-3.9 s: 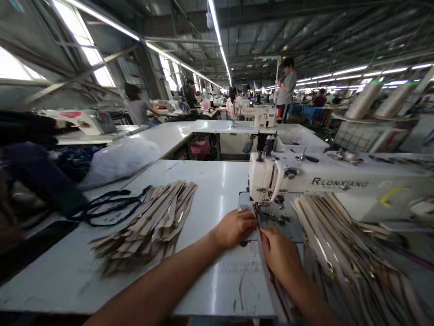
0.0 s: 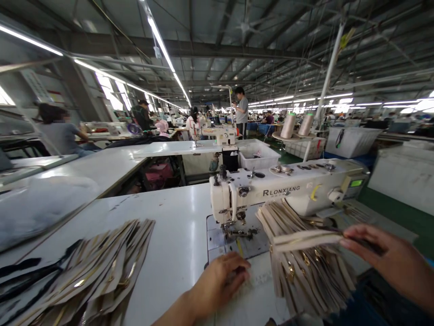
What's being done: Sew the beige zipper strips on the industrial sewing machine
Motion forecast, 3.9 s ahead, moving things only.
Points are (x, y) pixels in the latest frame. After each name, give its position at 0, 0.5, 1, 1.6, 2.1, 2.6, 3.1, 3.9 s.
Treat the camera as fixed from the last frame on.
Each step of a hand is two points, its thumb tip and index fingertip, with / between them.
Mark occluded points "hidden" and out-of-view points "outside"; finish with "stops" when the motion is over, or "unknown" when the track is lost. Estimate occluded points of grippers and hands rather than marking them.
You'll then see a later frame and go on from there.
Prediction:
beige zipper strip: (312, 238) (222, 244) (209, 233) (210, 250) (218, 246) (223, 249) (225, 251) (226, 239)
left hand: (248, 275)/(252, 274) (212, 223)/(212, 235) (214, 228)/(217, 232) (211, 225)/(212, 232) (212, 238)/(215, 238) (221, 244)/(225, 240) (223, 244)/(227, 243) (225, 232)/(227, 233)
right hand: (339, 243)/(341, 236) (224, 248)/(223, 257) (218, 244)/(221, 238) (213, 260)/(225, 277) (225, 253)/(223, 263) (234, 254)/(229, 254) (237, 260)/(230, 262) (236, 251)/(230, 251)

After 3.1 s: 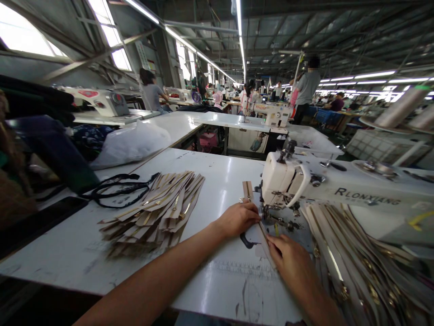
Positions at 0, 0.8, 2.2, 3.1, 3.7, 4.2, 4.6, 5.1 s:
beige zipper strip: (261, 228) (262, 217) (264, 217) (265, 213) (266, 215) (265, 215) (265, 213) (265, 211)
left hand: (260, 221)/(263, 222) (263, 210)/(264, 212) (261, 221)/(267, 210) (265, 237)/(270, 235) (266, 237)/(270, 236) (265, 232)/(269, 231) (264, 227)/(267, 223) (262, 226)/(266, 214)
right hand: (272, 243)/(263, 240) (271, 233)/(263, 230) (271, 235)/(265, 226) (274, 244)/(270, 241) (274, 247)/(270, 247) (272, 239)/(268, 238) (269, 232)/(264, 222) (269, 233)/(265, 222)

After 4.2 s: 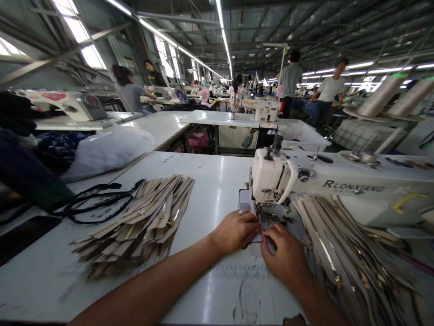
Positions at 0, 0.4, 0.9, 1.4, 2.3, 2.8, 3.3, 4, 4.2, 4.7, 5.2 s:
beige zipper strip: (258, 214) (258, 211) (258, 209) (257, 208) (251, 245) (270, 270) (268, 268) (269, 270) (269, 272) (268, 272) (271, 276)
left hand: (259, 231)/(263, 229) (257, 226)/(260, 221) (255, 225)/(259, 212) (255, 224)/(258, 211) (274, 234)/(258, 233) (256, 226)/(259, 225) (255, 230)/(260, 228) (257, 229)/(261, 229) (256, 227)/(261, 227) (258, 221)/(260, 224) (258, 220)/(260, 223)
right hand: (267, 237)/(262, 237) (263, 230)/(258, 220) (263, 232)/(259, 221) (263, 232)/(259, 222) (269, 231)/(262, 223) (262, 229)/(257, 228) (265, 228)/(259, 229) (266, 229)/(260, 228) (266, 231)/(260, 232) (265, 230)/(259, 224) (264, 227)/(259, 221)

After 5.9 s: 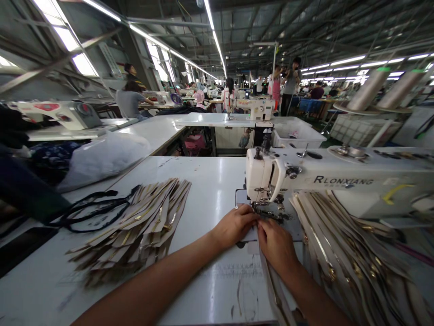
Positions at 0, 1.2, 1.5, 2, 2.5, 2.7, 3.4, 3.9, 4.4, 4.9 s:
beige zipper strip: (267, 270) (263, 261) (260, 255) (256, 236) (254, 236) (252, 240) (162, 192) hidden hidden hidden
beige zipper strip: hidden hidden hidden hidden hidden hidden hidden hidden (352, 234) (349, 246)
left hand: (255, 222)/(262, 219) (254, 225)/(258, 225) (253, 223)/(256, 224) (252, 222)/(257, 223) (251, 222)/(257, 223) (252, 221)/(253, 223) (162, 195)/(173, 191) (216, 198)/(215, 201) (262, 231)/(258, 237) (293, 315)/(294, 297)
right hand: (261, 224)/(256, 223) (265, 239)/(259, 236) (261, 228)/(256, 228) (259, 226)/(255, 219) (259, 226)/(255, 218) (258, 228)/(254, 222) (256, 231)/(248, 227) (262, 239)/(253, 232) (384, 259)/(375, 263) (412, 304)/(388, 288)

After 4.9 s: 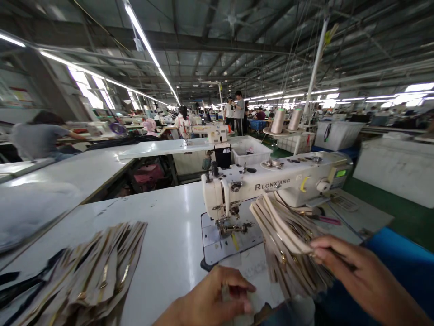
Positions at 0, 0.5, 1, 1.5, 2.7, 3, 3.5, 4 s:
beige zipper strip: (285, 231) (216, 252) (218, 262) (214, 256) (205, 231) (206, 232) (199, 242) (213, 238)
pile of beige zipper strips: (292, 249) (292, 249) (286, 236) (269, 220) (270, 224) stops
left hand: (255, 306)/(258, 292) (220, 240)/(222, 246) (219, 242)/(225, 245) (215, 237)/(221, 242) (217, 233)/(217, 234) (213, 228)/(218, 232) (195, 219)/(194, 226) (208, 234)/(213, 232)
right hand: (316, 253)/(309, 250) (225, 261)/(218, 245) (281, 262)/(290, 226) (253, 233)/(261, 206) (213, 241)/(215, 254) (214, 242)/(215, 255) (208, 257)/(219, 271) (221, 242)/(219, 247)

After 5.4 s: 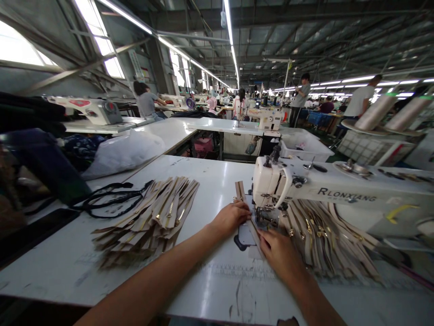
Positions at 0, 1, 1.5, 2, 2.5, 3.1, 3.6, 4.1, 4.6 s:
left hand: (252, 216)/(256, 218) (257, 211)/(256, 216) (256, 212)/(255, 216) (256, 217)/(257, 216) (256, 216)/(257, 216) (256, 216)/(258, 216) (255, 230)/(250, 227) (258, 243)/(262, 238) (258, 239)/(261, 238)
right hand: (262, 237)/(254, 232) (262, 232)/(257, 227) (263, 238)/(258, 232) (263, 237)/(257, 231) (263, 236)/(257, 231) (263, 236)/(257, 231) (264, 237)/(258, 234) (265, 243)/(263, 248) (264, 240)/(263, 246)

